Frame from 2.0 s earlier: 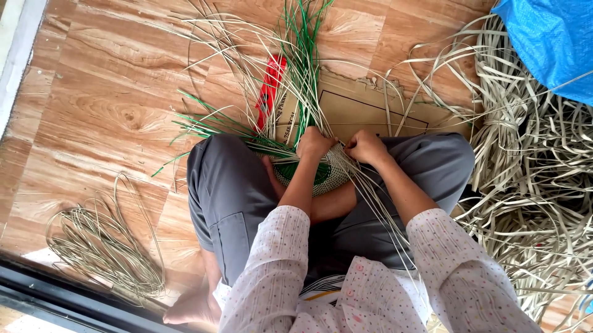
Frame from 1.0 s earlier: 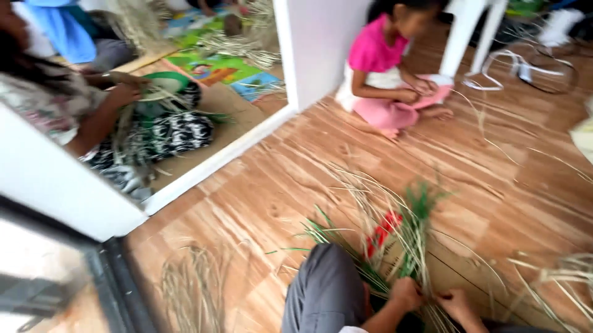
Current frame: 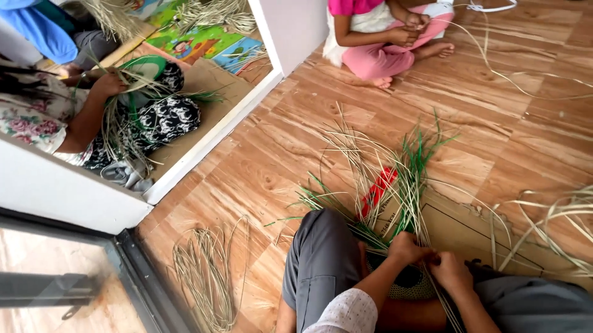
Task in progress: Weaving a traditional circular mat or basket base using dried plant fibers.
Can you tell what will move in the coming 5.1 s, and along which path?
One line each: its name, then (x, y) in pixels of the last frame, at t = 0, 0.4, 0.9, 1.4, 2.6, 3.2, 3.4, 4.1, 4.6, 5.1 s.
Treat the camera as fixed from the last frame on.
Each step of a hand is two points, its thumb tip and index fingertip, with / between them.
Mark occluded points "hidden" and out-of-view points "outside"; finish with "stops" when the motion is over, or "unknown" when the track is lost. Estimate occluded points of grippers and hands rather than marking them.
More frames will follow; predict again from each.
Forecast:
left hand: (435, 252)/(418, 256) (434, 253)/(422, 254) (432, 251)/(418, 255) (431, 257)/(423, 258) (438, 252)/(435, 258) (432, 246)/(425, 252) (433, 250)/(427, 254) (432, 246)/(422, 251) stops
right hand: (426, 257)/(435, 272) (438, 261)/(442, 262) (438, 258)/(438, 257) (451, 262)/(448, 267) (445, 243)/(449, 240) (441, 242)/(442, 241) (440, 242)/(440, 241) (442, 247)/(438, 242) (434, 247)/(433, 243) (428, 238)/(432, 237)

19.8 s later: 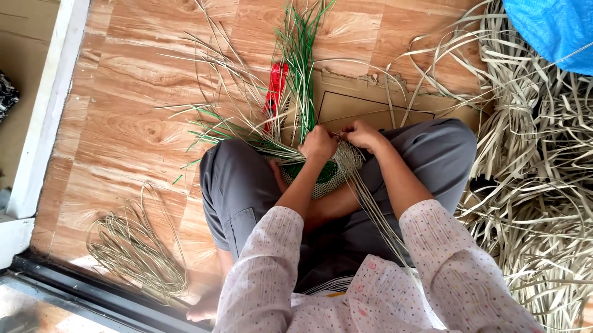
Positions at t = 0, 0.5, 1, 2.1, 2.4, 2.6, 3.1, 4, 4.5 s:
left hand: (336, 138)/(332, 141) (364, 182)/(355, 186) (269, 197)/(269, 199) (216, 189)/(218, 197) (199, 191)/(200, 191) (195, 170)/(198, 166) (318, 151)/(324, 148) (331, 142)/(329, 143) (331, 139)/(325, 147)
right hand: (336, 134)/(340, 133) (331, 136)/(333, 130) (326, 129)/(332, 125) (325, 161)/(326, 148) (334, 126)/(338, 116) (319, 139)/(323, 123) (326, 124)/(332, 121) (339, 141)/(343, 137) (339, 140)/(345, 138)

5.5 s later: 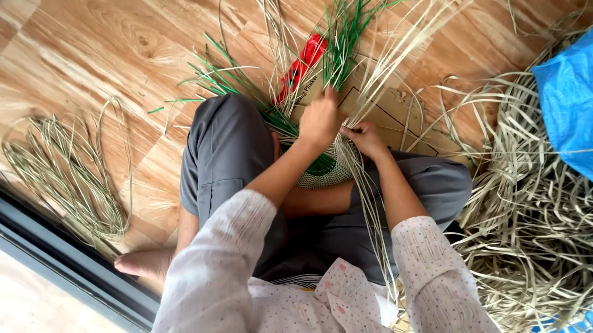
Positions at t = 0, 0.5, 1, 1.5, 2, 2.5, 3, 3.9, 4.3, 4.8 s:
green and beige woven basket base: (322, 162) (322, 164) (313, 159) (297, 155) (305, 158) (306, 161) (312, 161) (299, 153) stops
left hand: (345, 117)/(334, 102) (328, 144)/(323, 147) (297, 141)/(295, 137) (219, 95)/(214, 91) (195, 127)/(190, 124) (238, 100)/(237, 98) (313, 140)/(304, 147) (197, 125)/(188, 129) (181, 125)/(180, 125) (308, 126)/(313, 113)
right hand: (340, 128)/(344, 134) (335, 130)/(339, 134) (329, 123)/(333, 125) (330, 123)/(335, 127) (333, 127)/(340, 131) (332, 132)/(339, 137) (330, 131)/(338, 137) (327, 126)/(334, 128) (330, 128)/(335, 131) (336, 119)/(339, 115)

